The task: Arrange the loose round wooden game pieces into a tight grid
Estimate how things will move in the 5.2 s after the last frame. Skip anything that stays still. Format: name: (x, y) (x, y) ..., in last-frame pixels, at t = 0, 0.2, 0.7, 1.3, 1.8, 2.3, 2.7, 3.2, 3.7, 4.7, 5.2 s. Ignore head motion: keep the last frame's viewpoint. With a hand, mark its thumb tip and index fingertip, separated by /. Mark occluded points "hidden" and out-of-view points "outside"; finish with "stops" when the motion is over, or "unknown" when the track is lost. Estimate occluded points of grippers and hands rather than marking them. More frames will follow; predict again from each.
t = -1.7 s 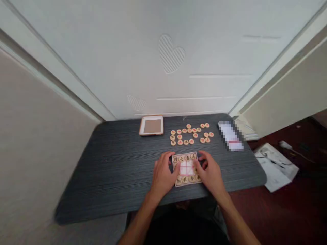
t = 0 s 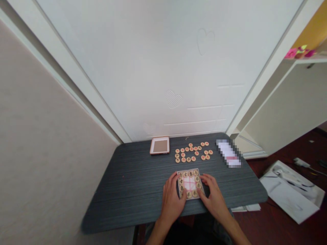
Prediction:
round wooden piece with black character: (189, 159) (189, 159) (189, 159) (189, 159) (189, 159) (189, 159) (188, 159) (187, 167) (187, 172) (186, 181) (186, 181)
left hand: (183, 190)/(180, 176) (183, 190)/(180, 176) (171, 171)/(172, 168) (176, 163)/(178, 159) (176, 163)/(177, 160) (175, 164)/(176, 161) stops
right hand: (201, 189)/(200, 178) (200, 188)/(200, 177) (203, 175)/(202, 170) (203, 169)/(204, 176) (203, 168)/(203, 176) (199, 163)/(198, 161) (188, 162)/(189, 162) (189, 170)/(186, 167) (190, 187)/(186, 183) (194, 194)/(189, 191) (200, 200)/(192, 193)

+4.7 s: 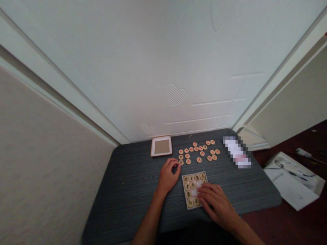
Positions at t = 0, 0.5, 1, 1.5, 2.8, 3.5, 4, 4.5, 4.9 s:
left hand: (179, 166)/(180, 166) (179, 166)/(181, 166) (180, 166)/(181, 165) (180, 166)/(181, 164) (181, 166)/(180, 164) (181, 156)/(179, 156) (179, 158)/(178, 158) (182, 165)/(180, 162) (183, 165)/(182, 159)
right hand: (203, 202)/(197, 198) (210, 207)/(201, 201) (207, 207)/(197, 201) (210, 197)/(204, 193) (219, 182)/(216, 185) (224, 177)/(220, 182) stops

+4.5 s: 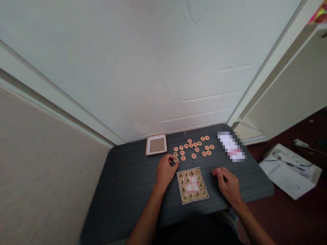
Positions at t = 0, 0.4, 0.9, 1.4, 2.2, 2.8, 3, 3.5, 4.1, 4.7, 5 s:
round wooden piece with black character: (176, 154) (176, 154) (176, 154) (176, 154) (176, 154) (175, 154) (174, 157) (182, 167) (188, 174) (190, 182) (189, 188)
left hand: (177, 162)/(175, 160) (177, 162)/(176, 157) (179, 164)/(178, 161) (176, 161)/(177, 158) (175, 158)/(173, 157) (177, 155)/(174, 151) (177, 158)/(175, 151) (185, 168)/(183, 167) (188, 174)/(187, 173) (182, 182)/(183, 181) (181, 188)/(181, 190)
right hand: (218, 171)/(213, 176) (218, 172)/(213, 176) (218, 171)/(213, 177) (217, 171)/(213, 177) (217, 171)/(214, 177) (218, 170)/(214, 176) (218, 171)/(214, 176) (218, 171)/(214, 177) (195, 181)/(192, 174) (193, 182)/(191, 182) (192, 186)/(190, 188)

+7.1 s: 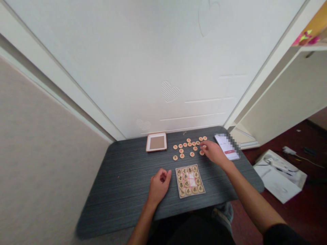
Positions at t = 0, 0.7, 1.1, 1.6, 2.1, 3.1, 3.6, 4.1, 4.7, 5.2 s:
round wooden piece with black character: (198, 143) (198, 143) (200, 141) (202, 143) (202, 160) (193, 172) (192, 174) stops
right hand: (202, 148)/(200, 146) (200, 145)/(198, 145) (202, 144)/(199, 143) (200, 145)/(201, 146) (203, 164)/(199, 159) (195, 175)/(192, 172) (192, 176)/(190, 175) (192, 176)/(191, 176) (194, 181)/(190, 178) (194, 179)/(191, 177)

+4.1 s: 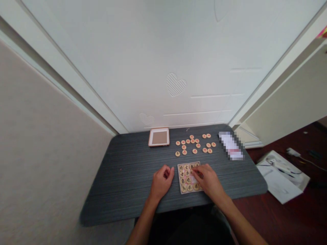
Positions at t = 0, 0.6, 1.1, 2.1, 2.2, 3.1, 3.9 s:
round wooden piece with black character: (178, 154) (178, 154) (178, 154) (177, 153) (177, 152) (192, 169) (195, 178)
left hand: (173, 170)/(170, 177) (173, 170)/(170, 177) (174, 169)/(170, 176) (179, 156)/(177, 152) (180, 155)/(177, 151) (194, 171)/(192, 170) (197, 178)/(197, 178)
right hand: (194, 173)/(192, 172) (195, 178)/(192, 175) (195, 177)/(192, 174) (211, 169)/(209, 168) stops

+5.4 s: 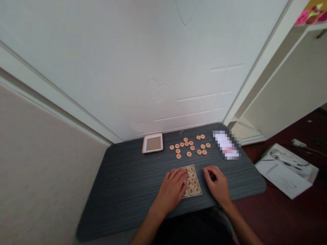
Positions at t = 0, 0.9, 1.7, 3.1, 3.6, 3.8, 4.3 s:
left hand: (186, 185)/(192, 176) (173, 180)/(172, 167) (182, 189)/(183, 173) (173, 187)/(173, 172) (168, 183)/(172, 174) (168, 183)/(172, 175) (169, 183)/(173, 177)
right hand: (206, 171)/(204, 171) (202, 174)/(201, 168) (190, 187)/(186, 173) (198, 181)/(195, 180) (193, 146)/(192, 145) (189, 144)/(190, 144) (187, 144)/(186, 141)

